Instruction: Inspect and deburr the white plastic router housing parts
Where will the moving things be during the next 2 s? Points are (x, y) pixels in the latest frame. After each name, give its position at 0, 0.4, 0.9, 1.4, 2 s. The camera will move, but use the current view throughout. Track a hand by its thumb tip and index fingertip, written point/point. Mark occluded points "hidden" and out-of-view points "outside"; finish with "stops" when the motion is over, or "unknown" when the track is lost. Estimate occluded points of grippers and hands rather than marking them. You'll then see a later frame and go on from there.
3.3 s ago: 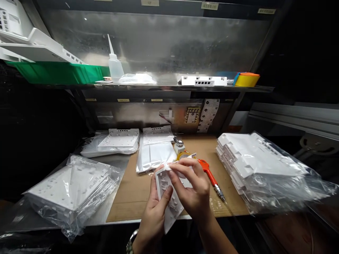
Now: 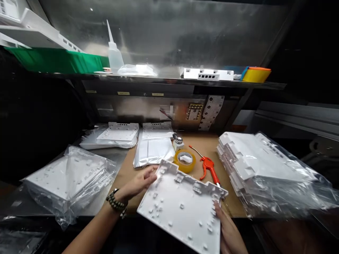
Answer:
white plastic router housing: (183, 206) (213, 197) (216, 195) (177, 168) (188, 171)
clear plastic bag: (154, 151) (157, 149) (158, 150) (151, 147) (158, 146)
left hand: (158, 174)/(160, 173) (154, 160)/(155, 162) (156, 155)/(149, 152) (159, 155)/(155, 154) (161, 146)/(166, 138)
right hand: (214, 202)/(203, 198) (242, 205)/(230, 197) (243, 204)/(234, 197) (186, 180)/(187, 167) (193, 190)/(198, 180)

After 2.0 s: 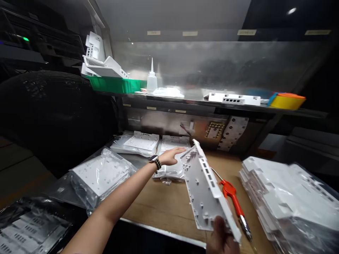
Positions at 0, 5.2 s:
white plastic router housing: (208, 192) (287, 187)
clear plastic bag: (177, 159) (315, 197)
left hand: (180, 160)/(185, 153) (161, 200)/(161, 178)
right hand: (215, 215)/(218, 205) (240, 238)/(244, 222)

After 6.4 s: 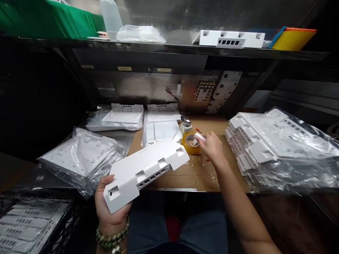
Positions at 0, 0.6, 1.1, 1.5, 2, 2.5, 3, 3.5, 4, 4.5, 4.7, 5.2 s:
white plastic router housing: (146, 171) (151, 172) (154, 172) (163, 163) (168, 173) (170, 181) (180, 176) (183, 174) (169, 161) (163, 159) (165, 159) (150, 162)
small white sanding pad: (199, 138) (188, 167) (189, 173) (215, 169) (211, 165) (220, 168) (230, 167) (231, 172) (208, 162) (163, 194) (155, 193) (205, 167)
left hand: (113, 178)/(119, 159) (124, 179)/(124, 161) (124, 176)/(126, 161) (108, 166)/(137, 152) (104, 177)/(135, 156) (136, 182)/(147, 165) (165, 187)/(167, 181) (117, 181)/(142, 151) (146, 154)/(162, 145) (146, 152)/(162, 141) (146, 151)/(161, 141) (116, 161)/(128, 150)
right hand: (196, 138)/(198, 138) (183, 166)/(181, 162) (188, 171)/(188, 167) (218, 162)/(211, 162) (211, 165)/(205, 161) (220, 168)/(214, 166) (235, 162)/(226, 164) (236, 168)/(226, 168) (207, 168)/(207, 162) (163, 193)/(157, 190) (161, 195)/(155, 191) (203, 167)/(200, 163)

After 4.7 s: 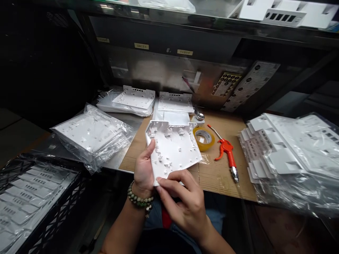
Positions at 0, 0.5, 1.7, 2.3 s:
white plastic router housing: (173, 150) (157, 151) (176, 168) (181, 172)
small white sanding pad: (160, 183) (221, 165) (239, 140) (193, 140)
left hand: (154, 138)/(171, 130) (123, 143)/(135, 135) (153, 155)/(160, 141) (177, 158)/(169, 141)
right hand: (165, 186)/(160, 181) (214, 166)/(212, 160) (224, 142)/(225, 137) (191, 147)/(189, 138)

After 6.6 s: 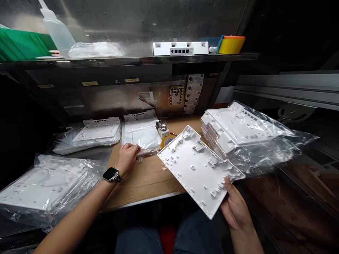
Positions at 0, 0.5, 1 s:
white plastic router housing: (199, 169) (188, 172) (140, 176)
left hand: (139, 151)/(140, 153) (141, 139)/(132, 138) (148, 147)/(144, 150)
right hand: (225, 176)/(217, 171) (214, 171)/(206, 169) (163, 151)/(161, 157)

